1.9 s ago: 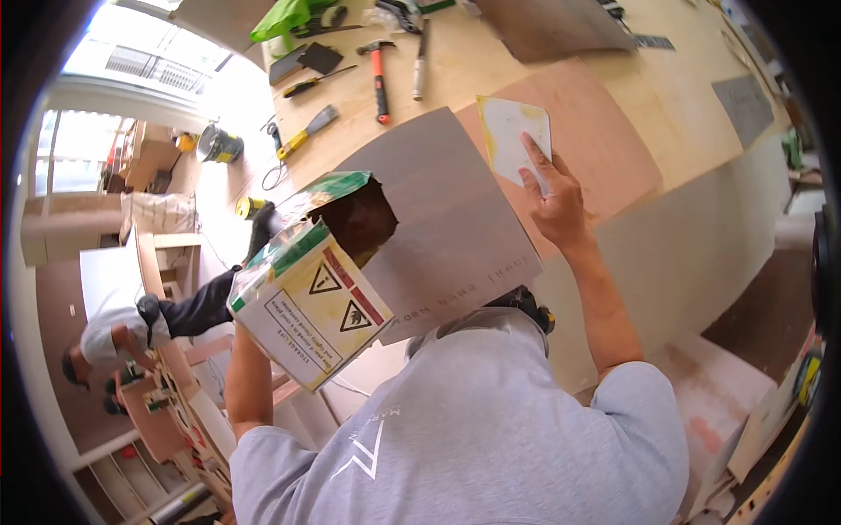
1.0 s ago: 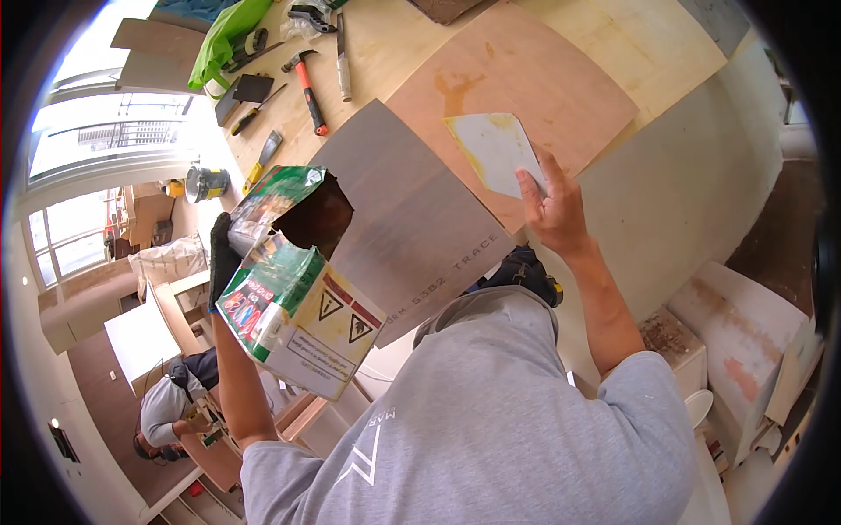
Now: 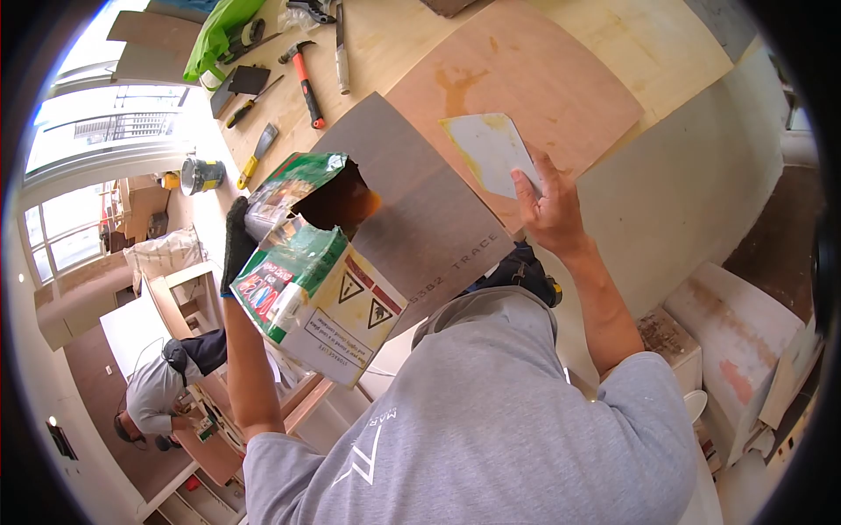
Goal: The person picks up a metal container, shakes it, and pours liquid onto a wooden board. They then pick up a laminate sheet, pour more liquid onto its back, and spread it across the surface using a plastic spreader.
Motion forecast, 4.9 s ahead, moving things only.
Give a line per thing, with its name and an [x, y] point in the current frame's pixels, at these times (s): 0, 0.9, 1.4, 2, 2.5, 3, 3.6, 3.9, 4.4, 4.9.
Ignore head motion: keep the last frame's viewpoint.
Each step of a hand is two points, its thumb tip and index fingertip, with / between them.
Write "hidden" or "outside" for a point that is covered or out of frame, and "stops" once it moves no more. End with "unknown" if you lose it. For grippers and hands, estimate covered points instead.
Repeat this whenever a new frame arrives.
cut-open green metal adhesive can: [313, 266] [306, 316] [323, 362] [298, 355] [276, 302] [239, 249] [267, 70] outside outside outside
white plastic spreader: [490, 154] [380, 172] [354, 249] [382, 278] [417, 274] stops
left hand: [234, 205]/[269, 196] [214, 324]/[228, 295] [266, 365]/[277, 337] [277, 351]/[284, 321] [253, 318]/[260, 287] [248, 301]/[253, 269] [248, 115]/[288, 98] [310, 29]/[327, 19] [278, 57]/[293, 52] [292, 323]/[296, 316]
right hand: [518, 173]/[518, 141] [421, 193]/[391, 174] [388, 264]/[352, 259] [409, 309]/[382, 303] [389, 330]/[339, 302] [198, 398]/[174, 389] [198, 134]/[142, 77] outside outside outside

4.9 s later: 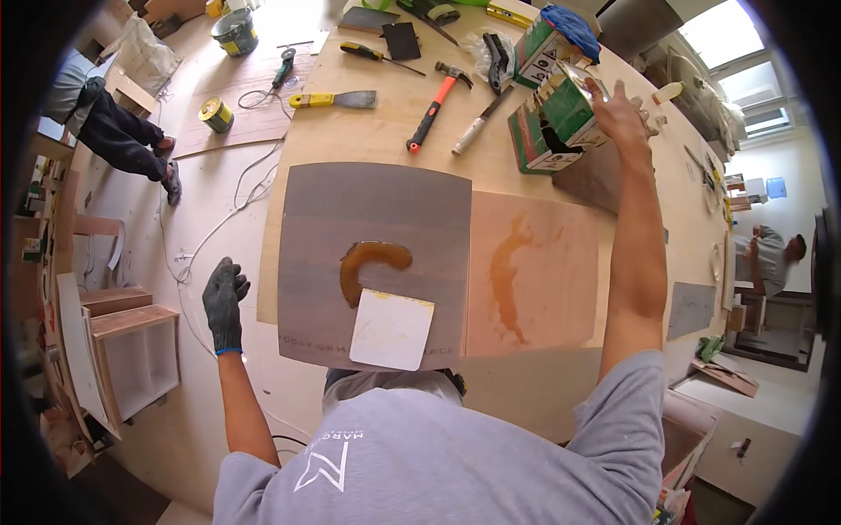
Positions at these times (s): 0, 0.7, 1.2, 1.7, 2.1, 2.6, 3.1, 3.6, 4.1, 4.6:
white plastic spreader: [392, 329] [392, 329] [392, 329] [392, 329] [392, 329] [392, 329] [384, 325] [439, 285] [388, 233] [360, 219]
grey laminate sheet: [374, 261] [374, 261] [366, 263] [363, 262] [367, 268] [363, 262] [360, 261] [359, 259] [352, 261] [349, 265]
left hand: [227, 266]/[230, 260] [278, 304]/[266, 291] [281, 338]/[292, 353] [282, 342]/[285, 350] [289, 346]/[299, 333] [294, 341]/[298, 329] stops
right hand: [587, 81]/[624, 84] [401, 374]/[390, 339] [384, 371]/[394, 323] [376, 365]/[388, 316] [366, 370]/[379, 318] [377, 365]/[382, 325] [350, 355]/[363, 315] [444, 298]/[449, 283] [381, 215]/[384, 203] [353, 202]/[358, 189]

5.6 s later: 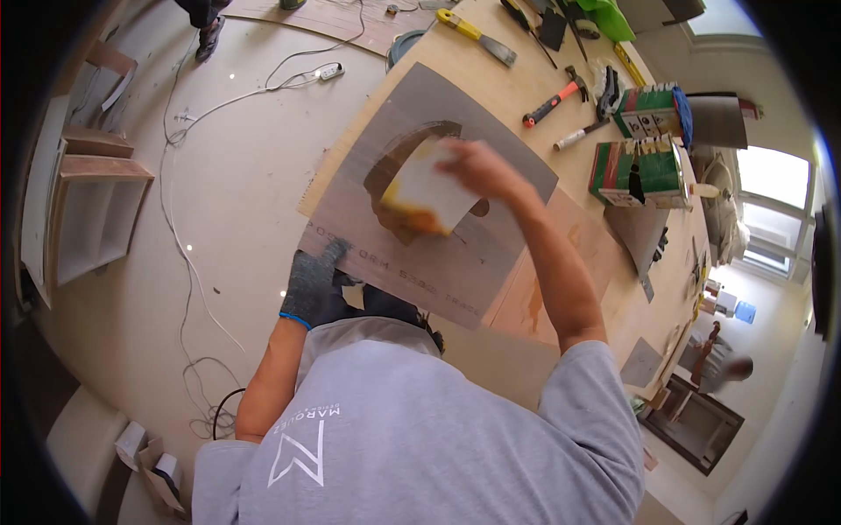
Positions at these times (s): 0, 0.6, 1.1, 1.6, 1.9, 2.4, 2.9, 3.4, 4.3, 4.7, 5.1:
white plastic spreader: [432, 188] [457, 226] [483, 228] [514, 251] [444, 260] [464, 283] [444, 236] [502, 255] [384, 222] [442, 268] [454, 285]
grey laminate sheet: [423, 194] [431, 175] [434, 176] [431, 176] [428, 184] [429, 199] [399, 183] [445, 201] [427, 193] stops
left hand: [343, 243]/[340, 239] [336, 178]/[335, 175] [336, 178]/[335, 174] [333, 184]/[334, 181] [332, 234]/[330, 226] [318, 254]/[322, 259] [325, 295]/[330, 300] [370, 306]/[374, 313] [299, 194]/[306, 199] [309, 213]/[318, 216] [316, 223]/[320, 230]
right hand: [442, 171]/[439, 155] [465, 217]/[454, 194] [504, 211]/[497, 199] [530, 241]/[531, 233] [474, 256]/[480, 250] [485, 279]/[494, 275] [467, 236]/[484, 222] [520, 256]/[531, 235] [406, 218]/[418, 221] [462, 268]/[475, 268] [471, 282]/[475, 279]

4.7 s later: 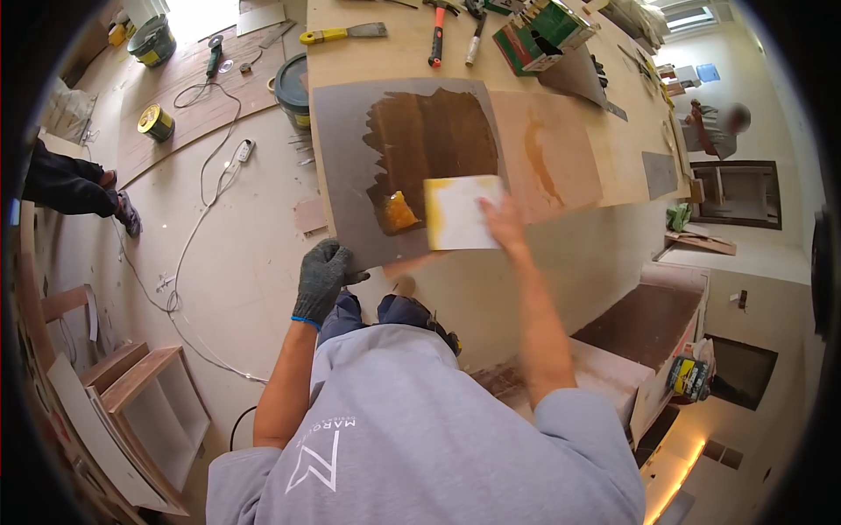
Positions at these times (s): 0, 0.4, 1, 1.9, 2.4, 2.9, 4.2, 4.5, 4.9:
white plastic spreader: [464, 213] [480, 218] [467, 218] [475, 213] [504, 185] [509, 134] [361, 152] [374, 95] [511, 156]
left hand: [346, 249]/[352, 247] [357, 252]/[362, 256] [373, 265]/[378, 269] [344, 141]/[319, 119] [334, 236]/[329, 250] [363, 259]/[360, 271] [369, 255]/[361, 270] [369, 255]/[363, 268] [368, 254]/[366, 266]
right hand: [479, 200]/[487, 193] [492, 205]/[493, 201] [483, 203]/[485, 194] [493, 202]/[495, 198] [523, 177]/[525, 172] [523, 117]/[527, 111] [358, 135]/[345, 128] [366, 88]/[351, 80] [523, 139]/[522, 127]

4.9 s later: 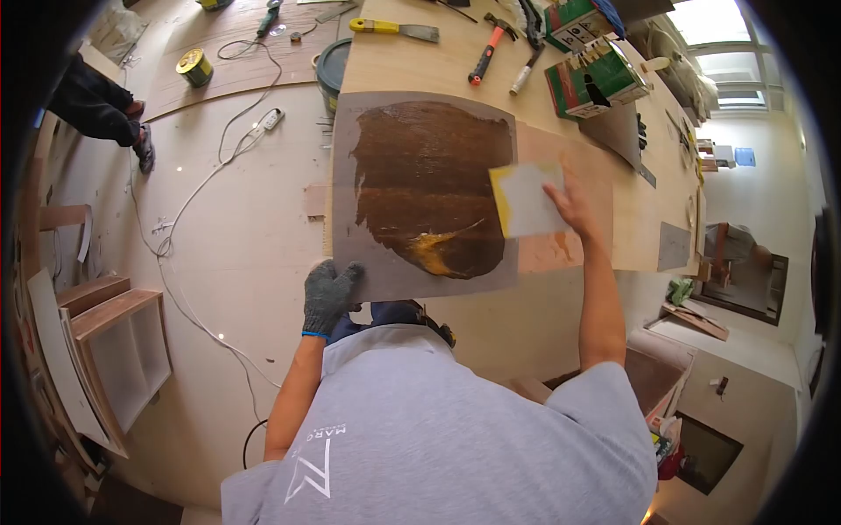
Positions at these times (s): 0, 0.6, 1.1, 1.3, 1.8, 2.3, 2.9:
white plastic spreader: [530, 199] [411, 220] [462, 254] [529, 279] [522, 129] [488, 174] [491, 136]
left hand: [358, 264]/[354, 274] [342, 272]/[345, 280] [341, 271]/[347, 274] [342, 270]/[348, 275] stops
right hand: [547, 185]/[549, 172] [424, 202]/[430, 190] [490, 243]/[497, 236] [549, 274]/[548, 268] [539, 121]/[541, 113] [510, 178]/[513, 161] [502, 126]/[498, 118]

